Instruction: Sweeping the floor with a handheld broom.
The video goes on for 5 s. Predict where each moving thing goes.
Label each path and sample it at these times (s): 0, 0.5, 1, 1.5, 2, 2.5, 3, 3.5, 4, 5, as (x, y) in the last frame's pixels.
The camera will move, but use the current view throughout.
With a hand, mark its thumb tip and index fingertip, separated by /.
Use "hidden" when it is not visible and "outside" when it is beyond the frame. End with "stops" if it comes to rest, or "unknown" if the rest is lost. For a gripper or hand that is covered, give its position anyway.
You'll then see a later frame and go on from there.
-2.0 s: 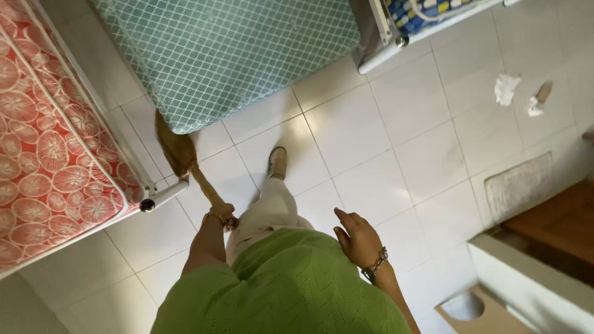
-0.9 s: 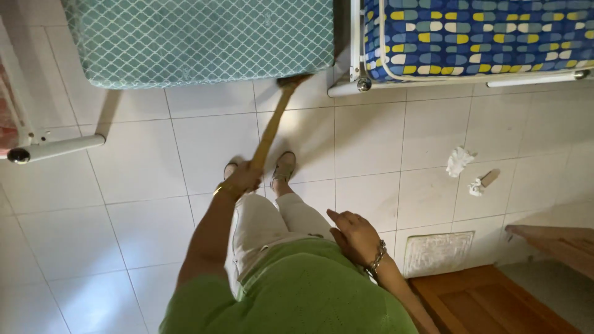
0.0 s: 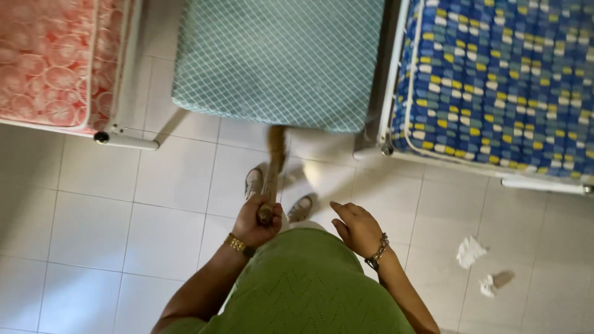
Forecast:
straw broom: (275, 165) (155, 134) (150, 75) (123, 41) (53, 51) (37, 58) (56, 70) (118, 90) (148, 123) (232, 174)
left hand: (268, 196)/(274, 196) (184, 121)/(199, 127) (134, 81)/(147, 82) (111, 44)/(119, 41) (34, 60)/(46, 63) (21, 76)/(33, 81) (35, 85)/(42, 89) (101, 110)/(111, 116) (106, 138)/(115, 140) (157, 203)/(166, 192)
right hand: (335, 222)/(332, 204) (254, 153)/(244, 136) (225, 108)/(214, 90) (210, 36)/(199, 18) (108, 51)/(96, 30) (83, 57)/(73, 39) (87, 84)/(77, 65) (160, 158)/(157, 138) (212, 252)/(218, 235) (170, 310)/(180, 291)

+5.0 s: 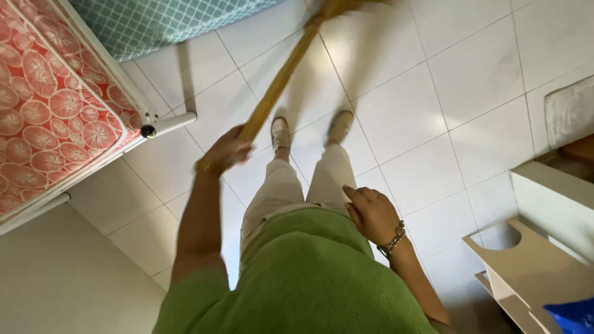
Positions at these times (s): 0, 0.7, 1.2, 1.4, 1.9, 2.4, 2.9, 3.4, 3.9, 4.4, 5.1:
straw broom: (295, 58) (307, 84) outside outside outside outside outside hidden hidden hidden hidden
left hand: (254, 139)/(250, 128) (354, 106)/(351, 107) (316, 25)/(311, 5) outside outside outside outside outside unknown
right hand: (349, 207)/(344, 187) (464, 191)/(462, 173) (475, 128)/(473, 110) (467, 64)/(464, 45) outside outside outside unknown

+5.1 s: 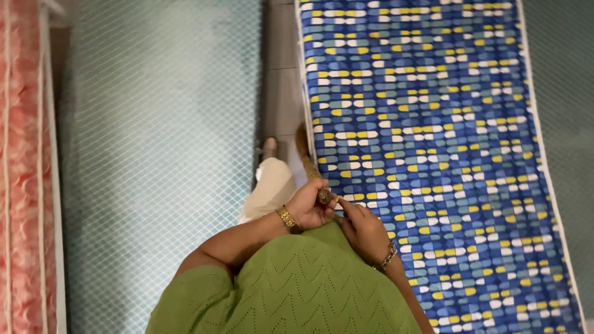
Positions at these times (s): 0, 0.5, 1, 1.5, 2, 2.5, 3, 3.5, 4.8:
straw broom: (309, 165) (290, 125) (253, 16) (284, 81) (272, 157) (272, 90) (281, 125) (313, 268) (289, 319)
left hand: (326, 181)/(331, 195) (281, 145)/(287, 156) (218, 54)/(227, 70) (272, 104)/(273, 103) (217, 156)/(227, 159) (235, 139)/(234, 134) (257, 179)/(252, 170) (288, 303)/(288, 293) outside
right hand: (341, 219)/(341, 200) (320, 183)/(318, 163) (282, 125)/(283, 108) (288, 143)/(295, 130) (289, 194)/(296, 177) (288, 258)/(298, 242) (294, 309)/(306, 292) outside outside

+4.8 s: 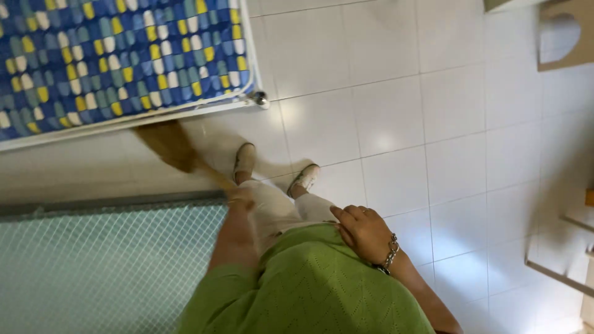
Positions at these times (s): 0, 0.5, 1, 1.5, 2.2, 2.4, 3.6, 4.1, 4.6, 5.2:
straw broom: (195, 161) (356, 89) (410, 139) (402, 138) (505, 44) (533, 111) (529, 6) (458, 35) outside outside
left hand: (239, 186)/(234, 185) (342, 120)/(344, 126) (377, 205)/(369, 209) (382, 135)/(380, 137) (468, 129)/(460, 129) (524, 143)/(500, 148) (569, 98)/(536, 112) (440, 43)/(435, 45) outside outside/(425, 17)
right hand: (338, 227)/(332, 209) (392, 238)/(390, 221) (417, 240)/(419, 221) (435, 192)/(436, 178) (470, 109)/(446, 110) (512, 154)/(502, 151) (557, 85)/(531, 88) (484, 64)/(478, 63) (471, 6)/(464, 1) outside

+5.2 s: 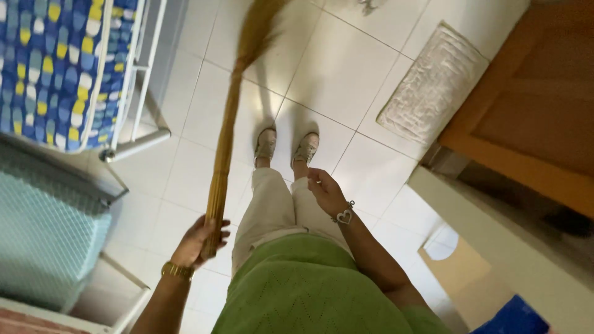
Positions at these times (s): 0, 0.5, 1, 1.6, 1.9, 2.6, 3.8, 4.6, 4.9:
straw broom: (236, 82) (272, 121) (271, 41) (188, 53) outside (254, 17) (404, 31) outside outside
left hand: (214, 220)/(224, 216) (323, 158)/(313, 166) (264, 104)/(269, 106) (247, 87)/(251, 92) outside (291, 85)/(285, 91) (359, 37)/(354, 48) outside outside
right hand: (311, 181)/(308, 172) (337, 195)/(337, 185) (329, 184)/(328, 174) (299, 125)/(301, 117) (286, 96)/(289, 85) (305, 90)/(308, 82) (381, 68)/(383, 62) outside outside

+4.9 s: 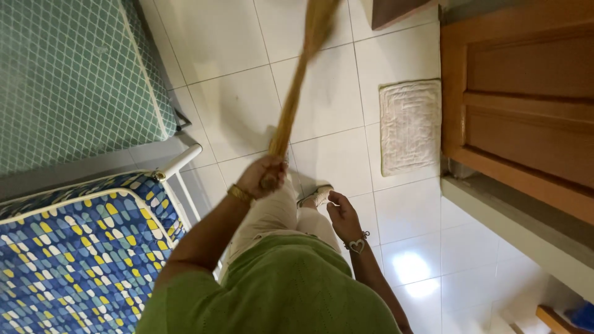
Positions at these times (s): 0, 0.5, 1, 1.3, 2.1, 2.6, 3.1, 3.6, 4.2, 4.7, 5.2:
straw broom: (302, 67) (281, 32) (226, 48) (163, 115) outside (162, 62) outside (139, 94) (222, 220) (175, 234) (146, 265)
left hand: (280, 159)/(282, 162) (284, 80)/(283, 83) (227, 147)/(232, 138) (215, 225)/(218, 219) (186, 45)/(200, 46) (218, 55)/(220, 58) outside (162, 65)/(165, 58) (212, 220)/(209, 205) (182, 236)/(172, 225) (165, 262)/(151, 258)
right hand: (329, 205)/(330, 193) (329, 207)/(331, 195) (308, 190)/(309, 176) (286, 173)/(283, 160) (294, 59)/(290, 52) (271, 16)/(268, 10) outside outside (121, 127)/(121, 139) (100, 147)/(106, 159) (54, 197)/(66, 207)

